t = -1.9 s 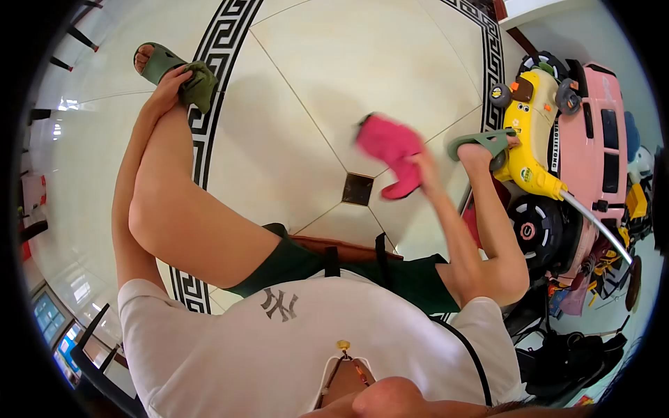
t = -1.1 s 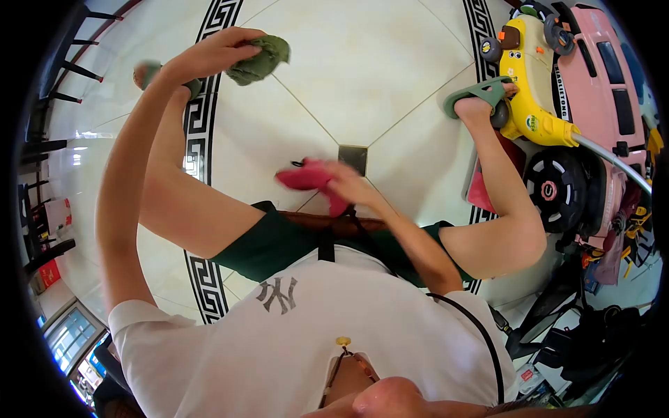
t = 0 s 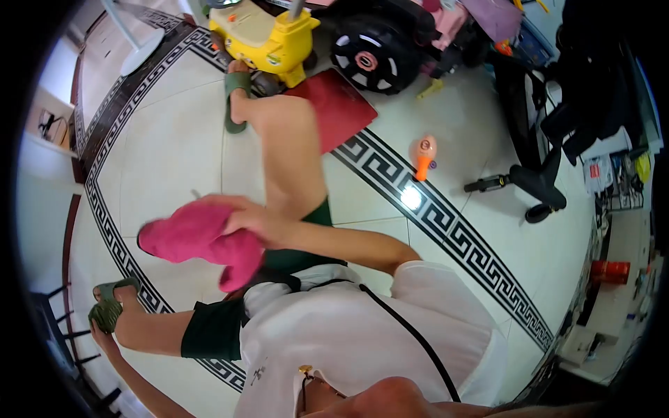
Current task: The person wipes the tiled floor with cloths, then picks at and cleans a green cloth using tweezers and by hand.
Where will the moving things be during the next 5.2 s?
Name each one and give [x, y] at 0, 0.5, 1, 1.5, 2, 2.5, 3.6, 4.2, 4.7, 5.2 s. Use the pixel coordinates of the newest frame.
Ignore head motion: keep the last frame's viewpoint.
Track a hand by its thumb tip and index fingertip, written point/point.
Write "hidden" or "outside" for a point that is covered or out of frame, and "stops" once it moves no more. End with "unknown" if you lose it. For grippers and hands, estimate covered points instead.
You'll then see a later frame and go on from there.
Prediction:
pink and black cloth: [204, 238] [392, 222] [428, 165] [418, 191] [302, 177] [240, 252] hidden [263, 132] [259, 132] [230, 190]
green cloth: [104, 316] [134, 277] [137, 304] [145, 299] [145, 286] [124, 297] hidden hidden [161, 183] [247, 272]
orange-brown seat cushion: [239, 282] [239, 282] [239, 282] [239, 282] [239, 282] [239, 282] [239, 282] [239, 282] [239, 282] [258, 286]
left hand: [91, 317]/[92, 313] [142, 285]/[147, 278] [150, 308]/[154, 301] [158, 312]/[160, 304] [133, 290]/[132, 278] [118, 300]/[118, 290] [177, 283]/[185, 277] [175, 272]/[184, 270] [162, 186]/[165, 192] [272, 264]/[275, 263]
right hand: [228, 231]/[191, 212] [406, 217]/[397, 206] [438, 155]/[438, 148] [423, 202]/[422, 185] [306, 204]/[304, 180] [232, 245]/[219, 233] [365, 198]/[366, 176] [272, 127]/[277, 114] [262, 136]/[257, 120] [237, 188]/[231, 193]

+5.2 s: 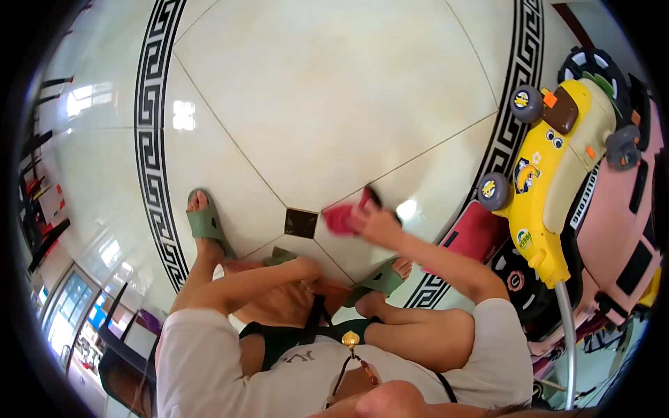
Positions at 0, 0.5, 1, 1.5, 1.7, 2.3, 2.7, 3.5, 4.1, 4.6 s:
pink and black cloth: [353, 214] [391, 143] [445, 114] [359, 184] [306, 211] [251, 238] [217, 250] [420, 308] [295, 277] [380, 302]
green cloth: [280, 258] [303, 283] [305, 331] [308, 318] [296, 320] [279, 313] [271, 325] [280, 314] [296, 322] [296, 332]
orange-brown seat cushion: [284, 298] [279, 306] [314, 341] [308, 335] [300, 336] [301, 342] [282, 338] [283, 334] [287, 335] [289, 336]
left hand: [309, 292]/[309, 282] [325, 306]/[324, 299] [326, 346]/[322, 343] [330, 320]/[330, 312] [321, 322]/[322, 316] [299, 314]/[308, 311] [240, 323]/[239, 316] [295, 334]/[295, 329] [308, 348]/[308, 336] [309, 344]/[311, 335]
right hand: [361, 227]/[352, 221] [396, 153]/[385, 131] [451, 118]/[449, 97] [365, 197]/[354, 165] [316, 226]/[301, 199] [256, 256]/[247, 235] [221, 258]/[210, 251] [422, 320]/[430, 306] [292, 291]/[294, 278] [385, 312]/[393, 294]

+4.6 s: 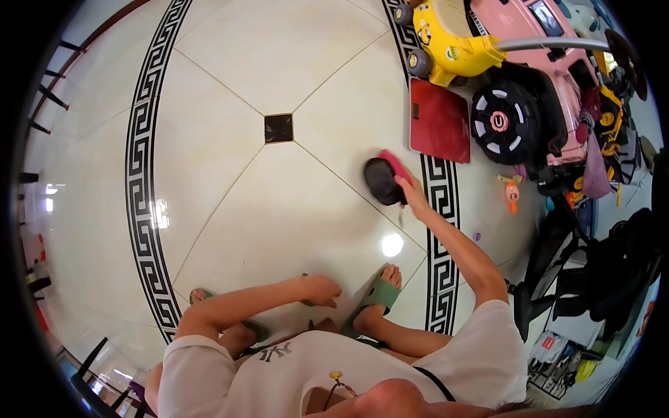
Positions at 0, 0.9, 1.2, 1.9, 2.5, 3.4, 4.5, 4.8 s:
pink and black cloth: [387, 177] [228, 248] [341, 115] [184, 216] [324, 119] [151, 265] [233, 177] [266, 278]
green cloth: [309, 295] [304, 280] [193, 291] [209, 271] [205, 304] [177, 297] [208, 305] [195, 286]
metal tweezers: hidden hidden hidden [222, 286] [219, 313] [189, 302] [212, 307] [209, 292]
left hand: [334, 308]/[332, 298] [318, 314]/[317, 303] [211, 307]/[216, 301] [230, 289]/[237, 285] [225, 318]/[233, 315] [190, 309]/[199, 306] [219, 309]/[227, 307] [216, 292]/[220, 290]
right hand: [398, 175]/[396, 164] [230, 245]/[216, 230] [353, 112]/[349, 108] [198, 228]/[178, 220] [320, 122]/[330, 105] [161, 262]/[157, 271] [256, 184]/[225, 170] [280, 286]/[257, 282]

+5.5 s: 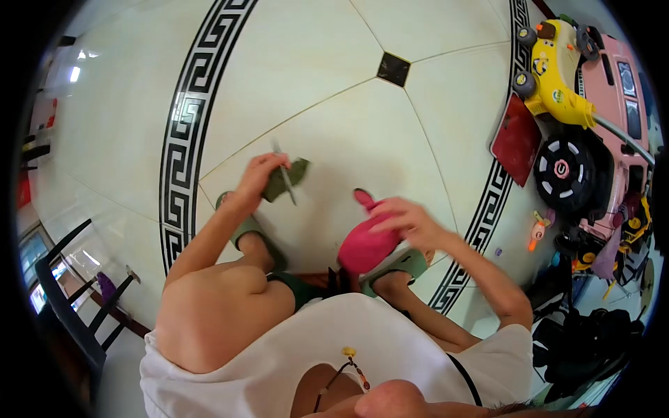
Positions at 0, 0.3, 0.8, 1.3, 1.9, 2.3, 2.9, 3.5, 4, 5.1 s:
pink and black cloth: [370, 238] [469, 182] [459, 168] [332, 250] [487, 217] [451, 115] [316, 223] [427, 33] [288, 204] [284, 246]
green cloth: [284, 179] [264, 181] [279, 187] [292, 167] [392, 179] [321, 170] [293, 247] [275, 264] [295, 290] [249, 319]
metal tweezers: [284, 173] [272, 171] [287, 175] [302, 157] [408, 181] [331, 175] [296, 241] [268, 263] [286, 286] [248, 314]
left hand: [282, 157]/[287, 167] [271, 155]/[273, 166] [288, 161]/[290, 172] [309, 142]/[304, 157] [422, 177]/[402, 186] [344, 169]/[326, 184] [295, 226]/[295, 240] [265, 253]/[273, 265] [281, 274]/[287, 285] [246, 309]/[253, 318]
right hand: [402, 234]/[377, 230] [485, 196]/[477, 168] [453, 167]/[466, 151] [336, 259]/[320, 258] [480, 219]/[494, 209] [442, 122]/[451, 101] [323, 235]/[315, 239] [411, 41]/[415, 23] [302, 212]/[290, 219] [299, 254]/[281, 259]

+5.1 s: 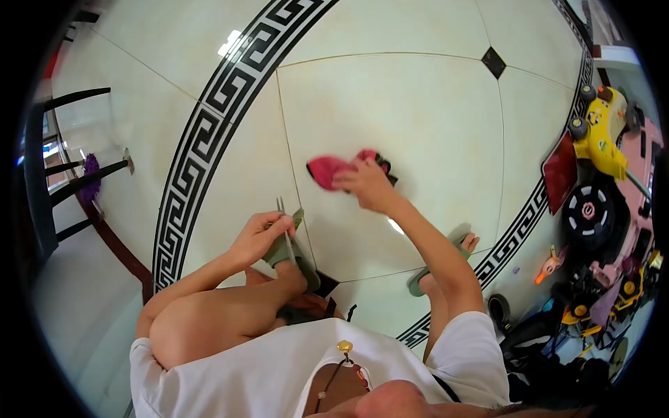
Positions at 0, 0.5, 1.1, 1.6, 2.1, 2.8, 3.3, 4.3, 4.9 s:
pink and black cloth: [348, 170] [455, 251] [504, 303] [477, 262] [499, 212] [347, 250] [436, 260] [338, 274] [439, 229]
green cloth: [284, 236] [240, 314] [206, 370] [250, 292] [284, 252] [255, 273] [250, 282] [254, 276] [265, 264]
metal tweezers: [285, 229] [250, 311] [217, 371] [245, 297] [277, 261] [262, 270] [256, 276] [259, 270] [272, 263]
left hand: [289, 219]/[290, 238] [252, 309]/[253, 313] [217, 374]/[217, 369] [248, 293]/[249, 294] [284, 256]/[282, 266] [269, 264]/[269, 271] [263, 273]/[262, 277] [265, 265]/[263, 270] [277, 249]/[273, 260]
right hand: [360, 186]/[338, 184] [466, 256]/[485, 229] [530, 315]/[540, 298] [486, 266]/[500, 263] [498, 200]/[519, 202] [334, 261]/[321, 251] [452, 273]/[466, 243] [344, 272]/[341, 258] [433, 231]/[440, 215]

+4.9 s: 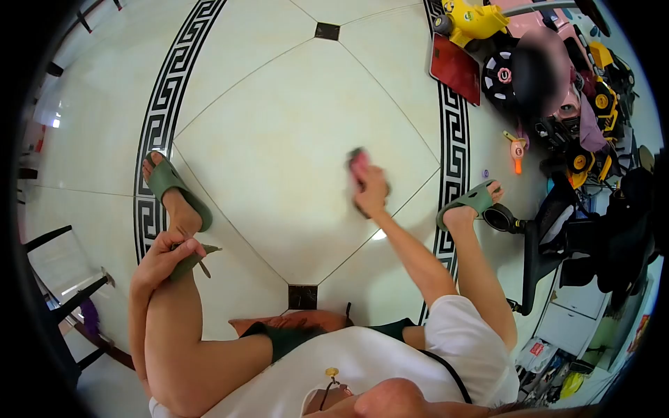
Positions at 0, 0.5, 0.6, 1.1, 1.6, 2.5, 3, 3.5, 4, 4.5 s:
pink and black cloth: [365, 180] [366, 208] [413, 195] [348, 266] [400, 256] [403, 223] [425, 124] [249, 100] [258, 260] [312, 164]
green cloth: [192, 260] [192, 267] [191, 267] [193, 266] [187, 270] [189, 263] [192, 247] [178, 243] [152, 268] [147, 270]
metal tweezers: [198, 257] [191, 258] [190, 256] [196, 258] [184, 262] [187, 256] [197, 252] [185, 245] [152, 255] [144, 259]
left hand: [194, 241]/[200, 257] [190, 248]/[197, 261] [189, 245]/[196, 258] [191, 244]/[197, 258] [179, 248]/[187, 261] [183, 242]/[189, 257] [200, 248]/[203, 257] [187, 242]/[191, 250] [150, 243]/[161, 256] [140, 249]/[150, 260]
right hand: [363, 186]/[356, 167] [373, 211]/[368, 190] [418, 197]/[419, 175] [352, 282]/[341, 261] [406, 258]/[410, 238] [391, 229]/[415, 211] [417, 121]/[442, 113] [257, 107]/[247, 88] [274, 262]/[258, 272] [318, 174]/[308, 149]

